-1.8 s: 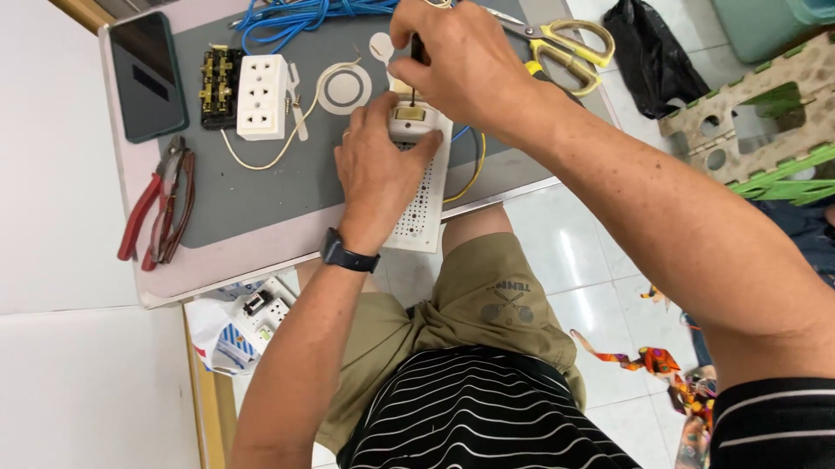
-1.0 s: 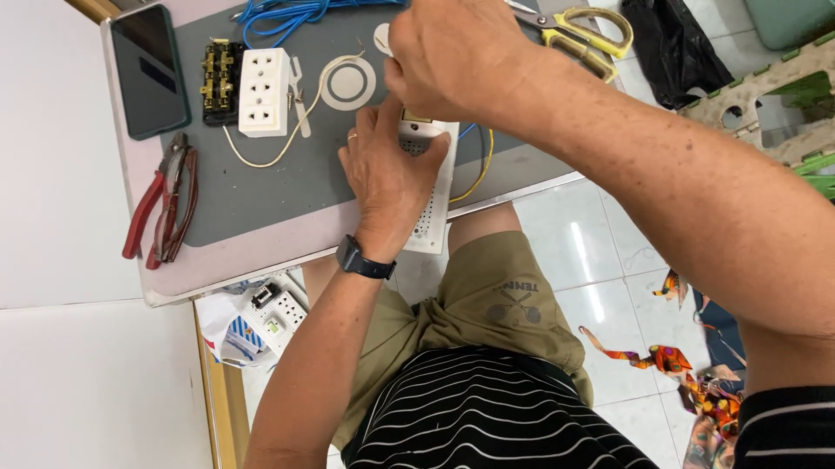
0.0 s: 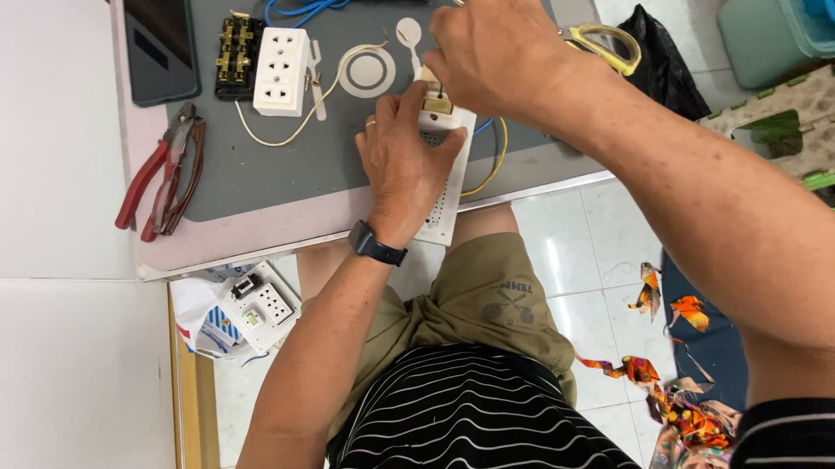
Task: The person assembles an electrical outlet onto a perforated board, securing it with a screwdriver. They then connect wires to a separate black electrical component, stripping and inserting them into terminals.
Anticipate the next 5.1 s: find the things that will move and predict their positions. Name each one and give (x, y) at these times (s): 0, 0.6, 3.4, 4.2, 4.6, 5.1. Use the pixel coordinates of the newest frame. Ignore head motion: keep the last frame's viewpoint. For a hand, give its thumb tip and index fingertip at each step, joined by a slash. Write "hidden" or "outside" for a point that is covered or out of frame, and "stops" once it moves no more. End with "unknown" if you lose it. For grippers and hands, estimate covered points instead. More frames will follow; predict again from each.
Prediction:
white perforated board with switch and wires: (450, 169) (450, 169) (486, 173) (485, 147) (483, 150) (479, 158)
small black screwdriver: (441, 89) (471, 39) (526, 239) (540, 228) (533, 231) (514, 240)
right hand: (434, 60)/(471, 65) (465, 35)/(491, 52) (509, 209)/(542, 240) (526, 200)/(528, 221) (520, 204)/(531, 226) (511, 215)/(509, 236)

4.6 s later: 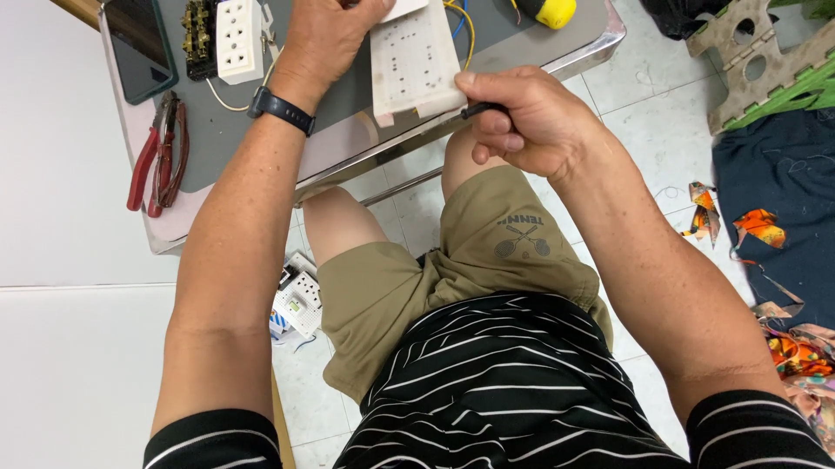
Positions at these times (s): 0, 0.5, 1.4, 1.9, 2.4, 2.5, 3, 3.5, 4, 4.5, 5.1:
white perforated board with switch and wires: (411, 36) (411, 48) (426, 61) (427, 62) (427, 64) (428, 62) (434, 68) (431, 74) (435, 74) (425, 64) (428, 69)
small black screwdriver: (479, 108) (468, 128) (520, 66) (467, 22) (464, 20) (459, 17) (451, 16) (462, 19) (474, 23) outside outside
left hand: outside/(345, 9) (385, 1)/(373, 14) (399, 33)/(392, 11) (401, 28)/(394, 18) (402, 29)/(404, 7) (403, 30)/(404, 6) (413, 35)/(410, 0) (408, 39)/(407, 7) (409, 40)/outside (402, 30)/outside (402, 40)/outside
right hand: (458, 81)/(475, 103) (457, 100)/(461, 125) (503, 73)/(506, 67) (484, 6)/(482, 26) (482, 4)/(481, 14) (479, 3)/(481, 14) (487, 7)/(473, 11) (495, 23)/(479, 30) (512, 11)/(499, 16) outside outside

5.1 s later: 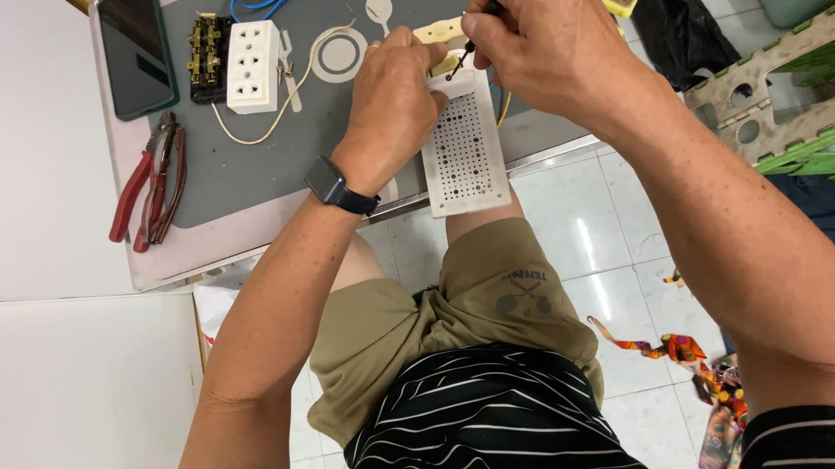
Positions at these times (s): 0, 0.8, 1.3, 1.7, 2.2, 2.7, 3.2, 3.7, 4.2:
small black screwdriver: (472, 42) (441, 57) (440, 63) (439, 68) (442, 65) (441, 74) (448, 65) (441, 70) (439, 73)
left hand: (433, 95)/(440, 47) (416, 97)/(429, 80) (409, 101)/(443, 65) (405, 98)/(441, 74) (406, 96)/(435, 77) (430, 89)/(442, 80) (439, 95)/(440, 54) (432, 98)/(444, 62) (428, 104)/(445, 71)
right hand: (474, 18)/(476, 33) outside/(457, 11) (462, 23)/(499, 34) (477, 24)/(478, 23) (478, 28)/(462, 23) (518, 25)/(474, 24) (481, 34)/(478, 29) (476, 37)/(443, 26) (463, 15)/(462, 26)

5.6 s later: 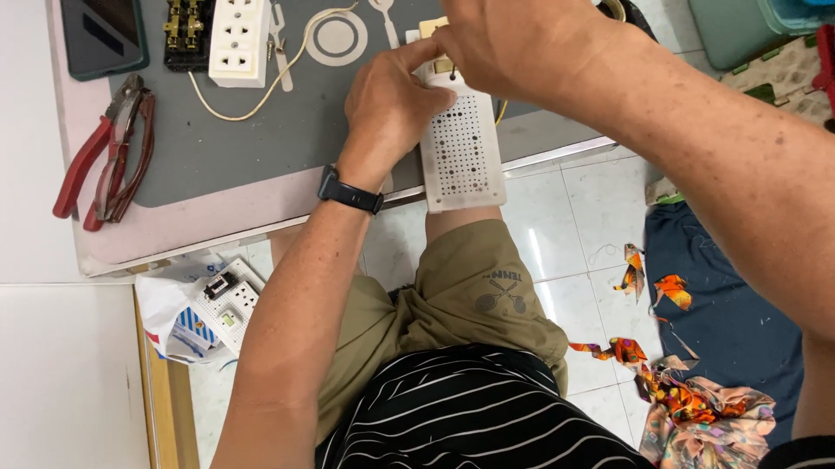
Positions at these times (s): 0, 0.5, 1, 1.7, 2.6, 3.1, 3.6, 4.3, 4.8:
small black screwdriver: (454, 68) (456, 69) (468, 44) (485, 8) (489, 4) (469, 23) (464, 26) (456, 31) (457, 34)
left hand: (433, 95)/(464, 66) (436, 97)/(465, 67) (442, 93)/(452, 46) (456, 90)/(454, 44) (451, 82)/(451, 37) (449, 80)/(451, 39) (445, 83)/(452, 29) (447, 82)/(446, 39) (447, 84)/(447, 36)
right hand: (497, 34)/(467, 29) (483, 25)/(505, 29) (469, 31)/(503, 40) (465, 10)/outside outside (461, 1)/outside (455, 4)/(477, 1) (440, 1)/outside outside/(488, 14)

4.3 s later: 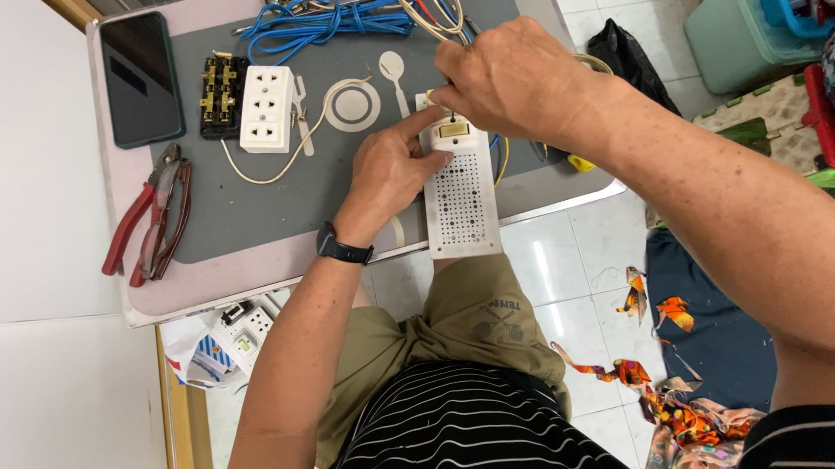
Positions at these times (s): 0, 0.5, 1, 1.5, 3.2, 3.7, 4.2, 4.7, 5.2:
white perforated board with switch and wires: (458, 175) (458, 175) (458, 175) (458, 175) (390, 131) (403, 156) (392, 152) stops
small black screwdriver: (453, 112) (453, 115) (455, 112) (455, 104) hidden (546, 154) (485, 119) (482, 119) (496, 108)
black socket base with brass terminals: (223, 96) (223, 96) (223, 96) (223, 96) (223, 96) (223, 96) (223, 96) (222, 84) (179, 72)
left hand: (445, 153)/(444, 114) (445, 154)/(445, 112) (445, 155)/(444, 116) (444, 154)/(442, 111) (381, 117)/(365, 60) (391, 142)/(380, 97) (377, 168)/(357, 129) (227, 98)/(188, 69) (182, 85)/(143, 48)
right hand: (438, 89)/(472, 71) (448, 84)/(480, 99) (450, 86)/(475, 75) (448, 81)/(476, 74) unknown

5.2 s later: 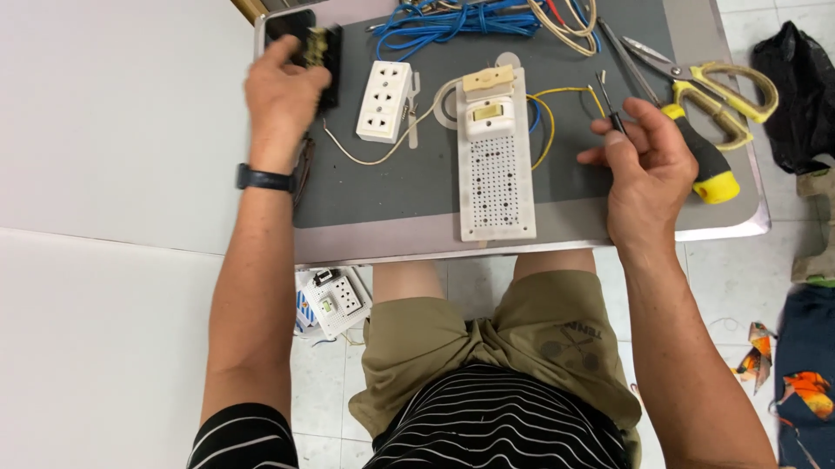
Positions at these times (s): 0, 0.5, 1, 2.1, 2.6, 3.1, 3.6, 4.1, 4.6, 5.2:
small black screwdriver: (614, 119) (613, 139) (600, 145) stops
black socket base with brass terminals: (320, 63) (404, 182) (423, 189) (423, 189) (423, 189) (423, 189) (412, 189) (407, 187) (396, 193) (396, 193)
short white wire: (398, 145) (398, 145) (398, 145) (335, 160) (313, 193) (360, 271) (355, 297) (349, 313) (333, 334) (379, 286)
left hand: (321, 74)/(297, 40) (405, 201)/(383, 154) (345, 180)/(334, 166) (341, 135)/(345, 132) (369, 251)/(355, 225) (369, 343)/(364, 331) (304, 301)/(312, 320) (287, 270)/(300, 270) (257, 289)/(269, 284) (360, 317)/(344, 282)
right hand: (615, 135)/(623, 108) (609, 140)/(611, 123) (603, 150)/(601, 135) (500, 261)/(492, 255) (430, 273)/(419, 281) (412, 306)/(408, 311) (392, 218)/(418, 174) (417, 211)/(417, 171) (354, 249)/(356, 250) (365, 293)/(363, 297)

